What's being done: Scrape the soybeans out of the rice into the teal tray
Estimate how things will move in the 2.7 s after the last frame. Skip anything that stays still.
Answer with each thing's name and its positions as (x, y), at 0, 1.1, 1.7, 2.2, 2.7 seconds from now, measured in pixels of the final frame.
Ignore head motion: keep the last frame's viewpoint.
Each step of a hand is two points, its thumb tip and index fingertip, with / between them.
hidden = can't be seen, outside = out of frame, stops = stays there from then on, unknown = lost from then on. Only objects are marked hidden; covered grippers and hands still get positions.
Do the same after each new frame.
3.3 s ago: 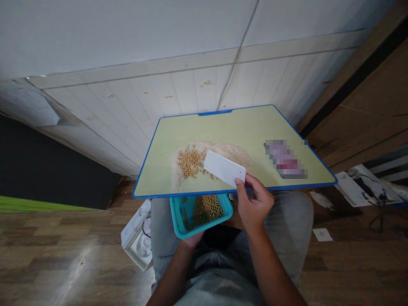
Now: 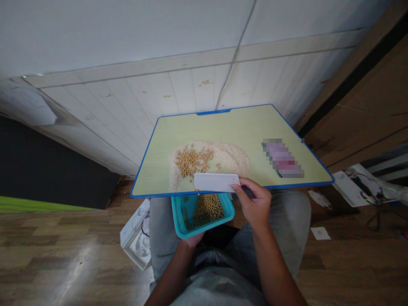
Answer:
white plastic scraper card: (217, 183) (215, 182) (237, 178) (234, 175) (225, 182)
right hand: (233, 184)/(230, 183) (232, 183)/(230, 183) (252, 181)/(252, 179) (249, 181)/(249, 178) (241, 184)/(240, 183)

